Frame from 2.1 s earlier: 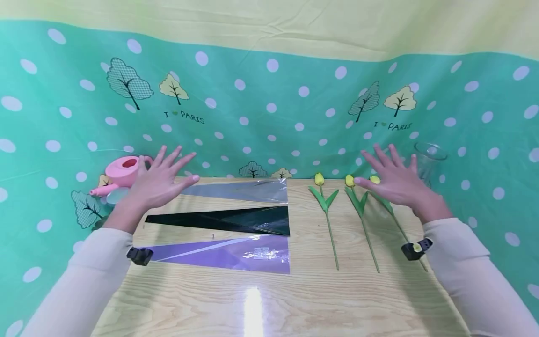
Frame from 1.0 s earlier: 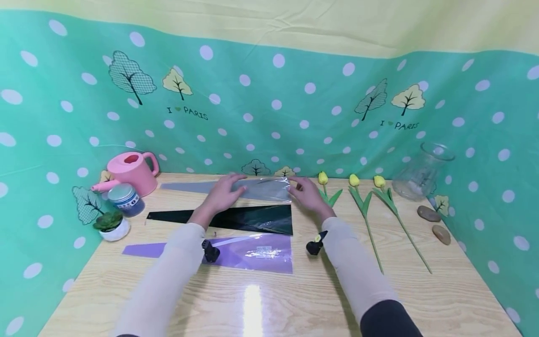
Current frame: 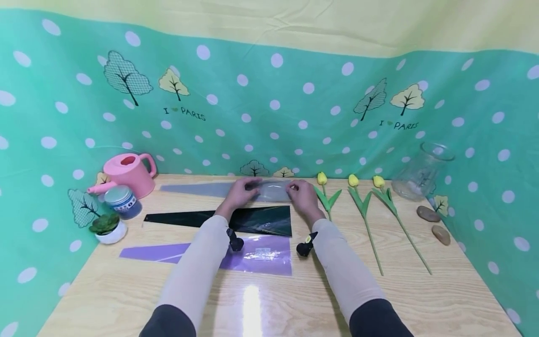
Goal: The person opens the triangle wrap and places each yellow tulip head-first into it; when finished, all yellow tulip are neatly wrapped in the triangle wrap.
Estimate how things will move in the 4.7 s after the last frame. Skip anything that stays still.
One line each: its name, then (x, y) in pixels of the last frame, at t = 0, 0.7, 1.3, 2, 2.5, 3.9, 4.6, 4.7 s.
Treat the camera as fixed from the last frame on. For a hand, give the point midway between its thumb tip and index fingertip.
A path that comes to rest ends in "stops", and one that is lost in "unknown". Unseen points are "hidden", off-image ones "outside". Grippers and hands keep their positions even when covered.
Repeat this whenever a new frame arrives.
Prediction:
yellow tulip: (398, 219) (398, 219) (398, 219) (398, 219) (397, 220) (345, 177) (309, 187) (308, 187)
right hand: (283, 189) (283, 182) (329, 180) (401, 217) (402, 223) (334, 180) (299, 188) (297, 187)

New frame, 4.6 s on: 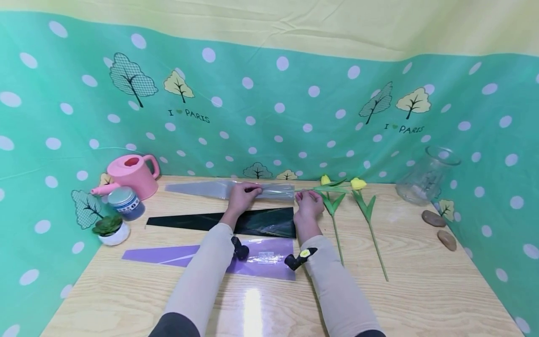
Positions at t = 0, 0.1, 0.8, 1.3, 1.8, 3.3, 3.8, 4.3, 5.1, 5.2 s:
yellow tulip: (313, 190) (312, 190) (302, 193) (304, 193) (304, 193) (295, 188) (288, 189) (279, 190) (273, 190) (273, 190)
right hand: (302, 191) (301, 190) (300, 191) (329, 184) (328, 186) (318, 183) (309, 187) (299, 186) (302, 185) (307, 181)

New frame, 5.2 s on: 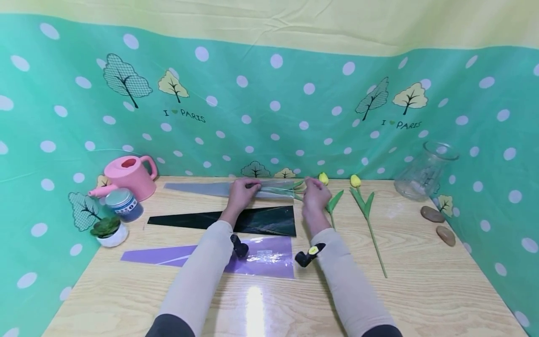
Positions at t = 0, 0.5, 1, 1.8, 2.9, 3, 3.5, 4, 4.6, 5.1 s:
black triangle wrap: (241, 220) (241, 220) (241, 220) (241, 220) (241, 220) (241, 220) (241, 220) (241, 220) (217, 220) (217, 220)
yellow tulip: (270, 189) (268, 190) (267, 191) (264, 189) (262, 187) (262, 186) (241, 189) stops
left hand: (257, 184) (257, 185) (257, 185) (257, 184) (257, 184) (257, 184) (255, 181) (254, 187) (253, 212) (251, 213)
right hand: (304, 179) (311, 186) (307, 190) (296, 186) (280, 188) (281, 187) (292, 194) (287, 218) stops

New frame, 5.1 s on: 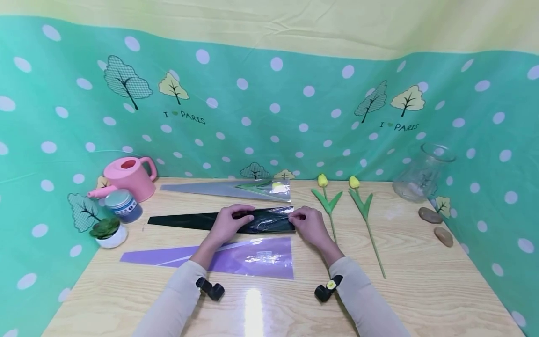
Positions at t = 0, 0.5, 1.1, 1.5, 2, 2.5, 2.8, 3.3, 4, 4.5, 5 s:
yellow tulip: (331, 219) (331, 219) (331, 219) (331, 219) (328, 224) (329, 223) (328, 226) (335, 218) (338, 206) (318, 215) (309, 218)
right hand: (286, 220) (285, 212) (289, 211) (327, 217) (331, 226) (331, 227) (333, 226) (337, 216) (339, 201) (310, 210) (302, 214)

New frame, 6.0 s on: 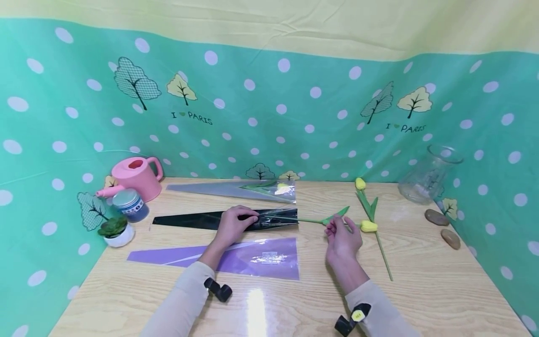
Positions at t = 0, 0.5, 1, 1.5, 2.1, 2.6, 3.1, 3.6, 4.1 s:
yellow tulip: (321, 222) (321, 221) (316, 216) (301, 214) (281, 215) (277, 216) (276, 220) stops
right hand: (338, 217) (346, 224) (344, 217) (329, 213) (308, 215) (303, 216) (314, 209) (327, 216) (320, 225)

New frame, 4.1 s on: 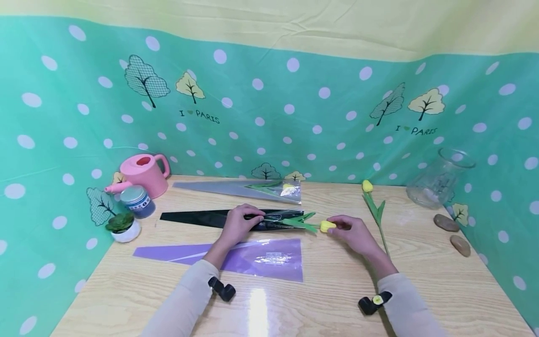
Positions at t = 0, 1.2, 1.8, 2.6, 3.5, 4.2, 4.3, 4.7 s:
black triangle wrap: (224, 219) (225, 219) (226, 218) (225, 218) (237, 218) stops
purple triangle wrap: (234, 257) (234, 257) (234, 257) (234, 257) (217, 257) (218, 254) stops
yellow tulip: (281, 221) (269, 218) (268, 218) (252, 216) stops
left hand: (261, 217) (262, 217) (262, 217) (261, 215) (263, 251) stops
right hand: (326, 227) (302, 219) (296, 221) (304, 239) (296, 260) (297, 252) (297, 250) (298, 245)

